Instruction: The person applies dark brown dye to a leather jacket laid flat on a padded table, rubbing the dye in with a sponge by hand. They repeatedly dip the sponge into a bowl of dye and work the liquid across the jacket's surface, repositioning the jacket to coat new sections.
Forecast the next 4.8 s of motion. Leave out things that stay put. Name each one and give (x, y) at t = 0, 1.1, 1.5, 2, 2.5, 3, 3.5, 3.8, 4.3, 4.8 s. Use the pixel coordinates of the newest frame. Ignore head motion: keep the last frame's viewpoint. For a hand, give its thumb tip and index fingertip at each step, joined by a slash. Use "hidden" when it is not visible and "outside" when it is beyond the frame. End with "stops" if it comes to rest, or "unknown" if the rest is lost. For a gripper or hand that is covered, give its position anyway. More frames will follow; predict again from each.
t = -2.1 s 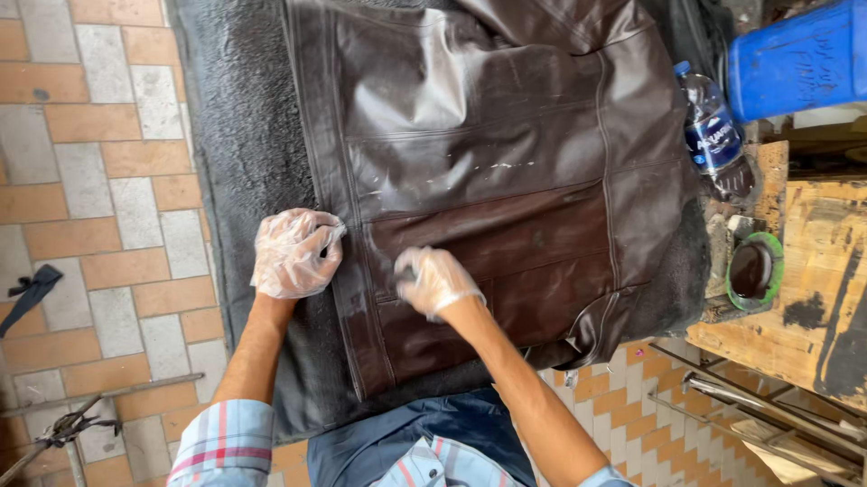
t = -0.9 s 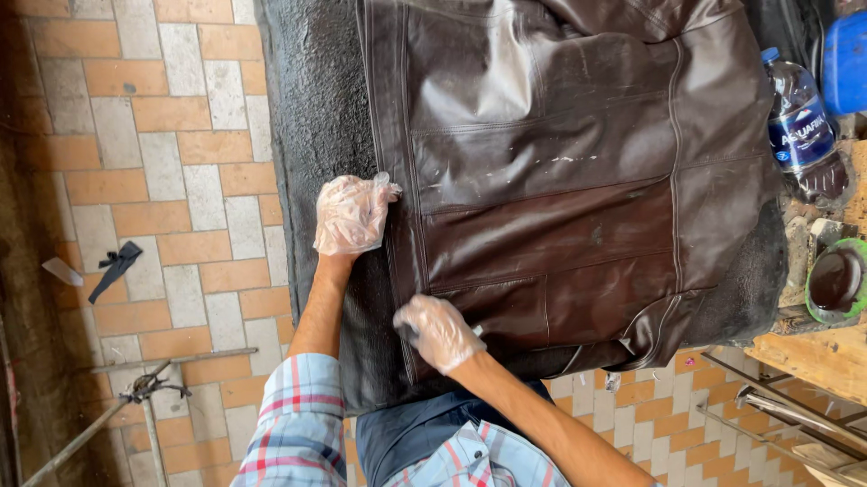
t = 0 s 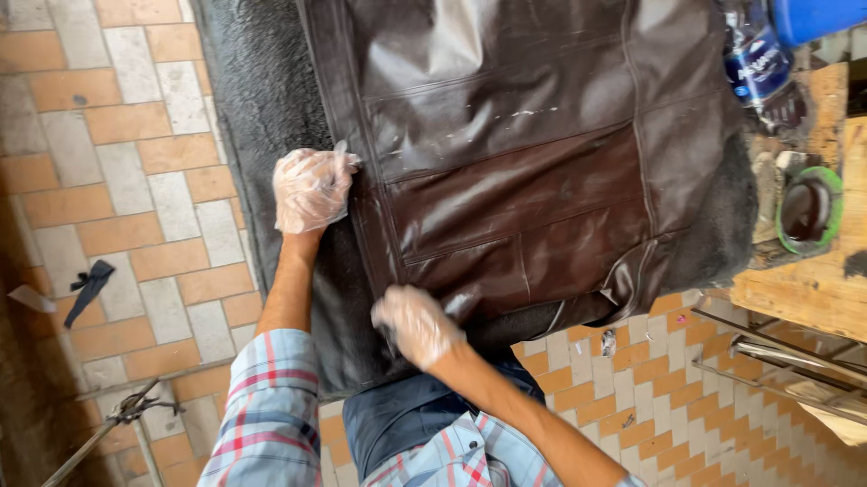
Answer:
dark brown leather jacket: (523, 135) (505, 127) (509, 130) (512, 133) (508, 130) (512, 134) (501, 129) (502, 122) (504, 125) (513, 125)
small dark sponge: (386, 333) (515, 172) (567, 187) (596, 169) (574, 213) (541, 300) (611, 240) (609, 278) (595, 279) (527, 279)
left hand: (345, 154)/(352, 157) (337, 165)/(343, 168) (333, 169)/(340, 179) (333, 169)/(335, 180) (327, 172)/(331, 180) (377, 279)/(365, 268) (381, 339)/(376, 311) (382, 337)/(369, 338) (370, 264)/(357, 270) (379, 269)/(369, 274)
right hand: (394, 321)/(374, 320) (518, 179)/(512, 170) (579, 191)/(579, 172) (600, 171)/(596, 155) (573, 221)/(582, 202) (552, 308)/(551, 288) (605, 254)/(603, 238) (595, 284)/(601, 269) (601, 287)/(588, 272) (533, 294)/(533, 273)

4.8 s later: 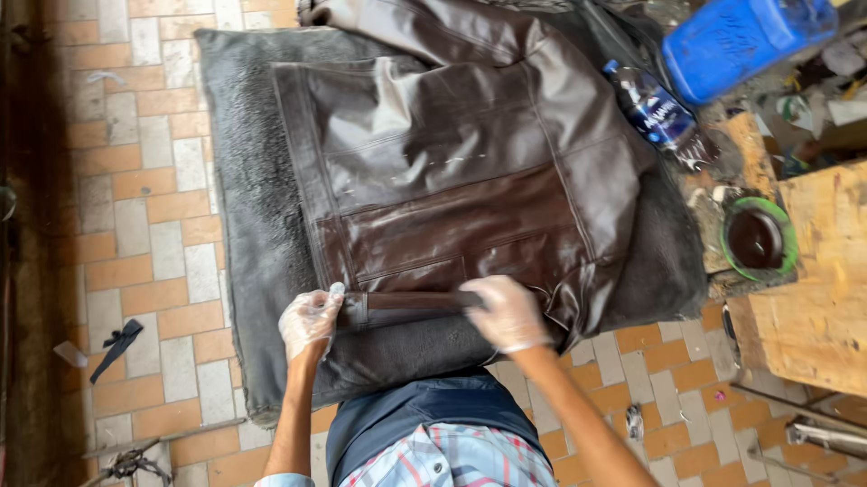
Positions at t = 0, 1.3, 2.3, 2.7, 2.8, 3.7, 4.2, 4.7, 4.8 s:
dark brown leather jacket: (454, 173) (458, 177) (444, 177) (444, 180) (448, 165) (428, 186) (378, 188) (431, 178) (431, 178)
small dark sponge: (469, 299) (350, 321) (503, 294) (404, 314) (449, 288) (611, 267) (571, 338) (662, 355) (703, 339)
left hand: (340, 296)/(334, 303) (354, 291)/(344, 296) (342, 364)/(332, 369) (345, 368)/(335, 374) (345, 364)/(335, 370) (321, 359)/(311, 357) (331, 340)/(320, 334) (424, 321)/(416, 304) (462, 342)/(456, 323)
right hand: (477, 314)/(472, 292) (357, 336)/(341, 326) (504, 297)/(496, 289) (408, 309)/(399, 308) (453, 285)/(443, 288) (600, 270)/(610, 251) (568, 341)/(571, 324) (655, 357)/(666, 338) (692, 344)/(709, 326)

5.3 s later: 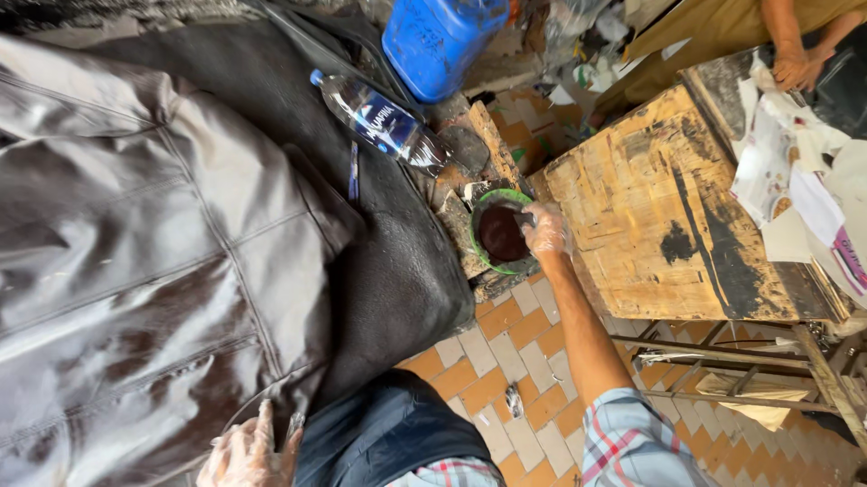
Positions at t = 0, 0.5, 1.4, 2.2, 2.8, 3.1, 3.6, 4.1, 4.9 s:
dark brown leather jacket: (142, 264) (141, 273) (69, 305) (72, 306) (81, 291) (80, 296) (69, 308) (71, 312) (82, 283)
small dark sponge: (524, 221) (527, 221) (302, 361) (292, 317) (260, 238) (263, 248) (293, 230) (419, 263) (383, 200)
left hand: (295, 433)/(262, 404) (293, 428)/(293, 409) (311, 420)/(313, 412) (315, 414)/(313, 416) (316, 417)/(317, 408) (312, 414)/(313, 408) (315, 409)/(312, 411) (324, 412)/(314, 407) (229, 454)/(218, 452)
right hand: (521, 223)/(521, 205) (526, 230)/(530, 213) (324, 354)/(310, 359) (311, 300)/(306, 306) (267, 244)/(262, 251) (267, 240)/(262, 249) (298, 218)/(296, 227) (413, 278)/(408, 261) (391, 213)/(376, 226)

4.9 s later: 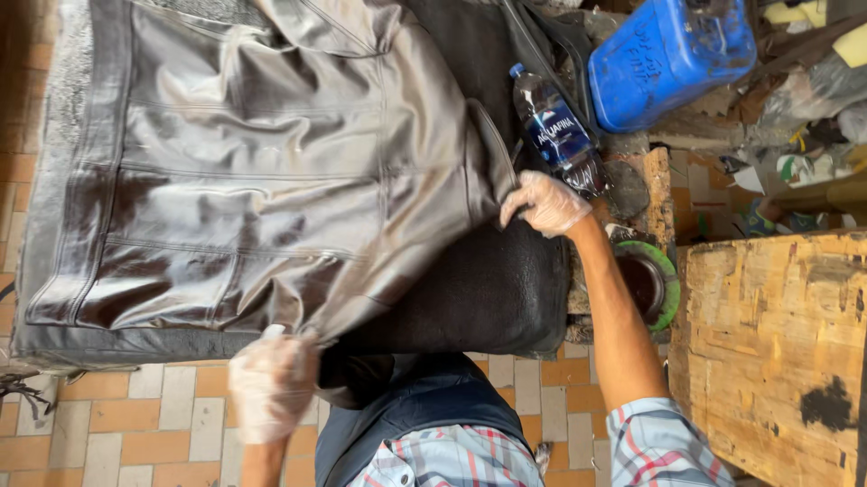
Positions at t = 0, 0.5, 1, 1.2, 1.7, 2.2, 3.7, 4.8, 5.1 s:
dark brown leather jacket: (278, 165) (274, 175) (269, 173) (270, 172) (272, 171) (272, 175) (329, 187) (273, 179) (270, 179)
small dark sponge: (522, 203) (447, 278) (436, 285) (468, 239) (438, 233) (411, 257) (655, 283) (471, 225) (490, 243)
left hand: (313, 346)/(308, 339) (375, 366)/(366, 366) (375, 365)/(368, 364) (374, 364)/(368, 363) (375, 362)/(370, 362) (376, 364)/(370, 363) (366, 368)/(361, 359) (379, 356)/(376, 358) (378, 352)/(374, 354)
right hand: (523, 219)/(504, 224) (458, 265)/(450, 263) (439, 283)/(428, 286) (465, 256)/(458, 249) (447, 237)/(439, 238) (429, 245)/(417, 247) (648, 289)/(660, 275) (476, 235)/(458, 234) (488, 253)/(475, 250)

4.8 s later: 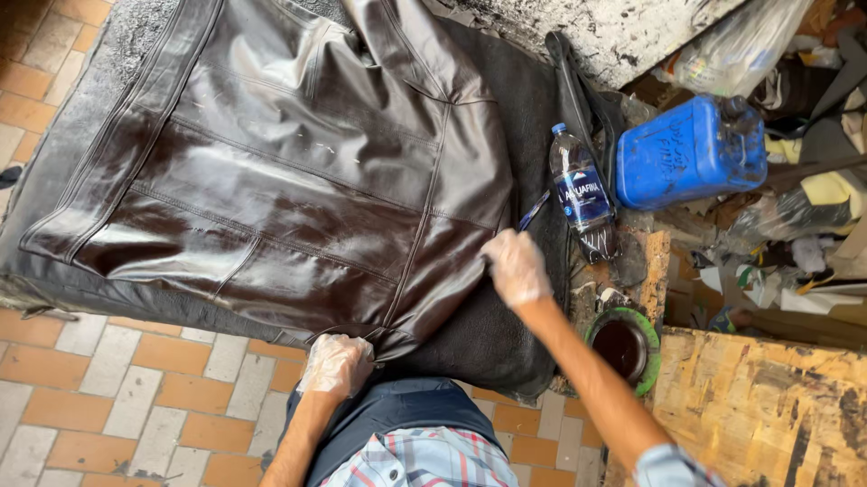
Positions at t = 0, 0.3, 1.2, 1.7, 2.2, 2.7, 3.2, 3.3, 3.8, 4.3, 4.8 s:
small dark sponge: (490, 257) (501, 278) (445, 235) (424, 227) (455, 297) (464, 278) (504, 288) (486, 299) (492, 268) (517, 268) (495, 273)
left hand: (364, 361)/(361, 363) (363, 358)/(359, 359) (368, 363)/(363, 357) (367, 358)/(364, 358) (339, 331)/(333, 333) (347, 352)/(340, 352) (318, 337)/(310, 337) (310, 324)/(300, 323) (291, 321)/(283, 317) (342, 374)/(332, 376) (328, 368)/(323, 365)
right hand: (492, 267)/(476, 262) (496, 287)/(484, 280) (445, 243)/(440, 232) (433, 231)/(421, 228) (458, 302)/(455, 289) (472, 279)/(466, 277) (507, 287)/(513, 273) (493, 308)/(495, 287) (474, 278)/(472, 251) (513, 278)/(513, 274) (491, 279)/(486, 268)

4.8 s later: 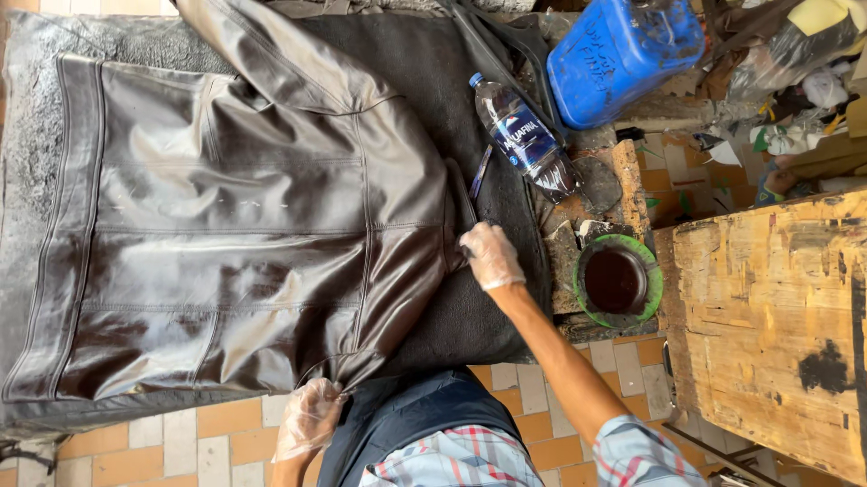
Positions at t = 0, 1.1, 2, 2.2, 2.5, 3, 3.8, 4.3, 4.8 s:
dark brown leather jacket: (247, 216) (247, 218) (266, 221) (260, 218) (266, 204) (266, 186) (263, 177) (246, 188) (241, 187)
small dark sponge: (467, 249) (469, 213) (460, 217) (466, 211) (506, 177) (432, 184) (435, 238) (459, 233) (461, 245)
left hand: (340, 397)/(335, 396) (357, 404)/(341, 399) (353, 182)/(376, 170) (355, 188)/(370, 178) (406, 143)/(405, 152) (301, 143)/(323, 133) (264, 154)/(291, 145) (253, 166)/(272, 170) (380, 187)/(388, 189)
right hand: (465, 255)/(456, 247) (474, 225)/(465, 209) (467, 208)/(464, 211) (473, 203)/(470, 206) (513, 176)/(509, 168) (440, 192)/(405, 174) (450, 243)/(400, 246) (468, 234)/(430, 228) (469, 248)/(418, 242)

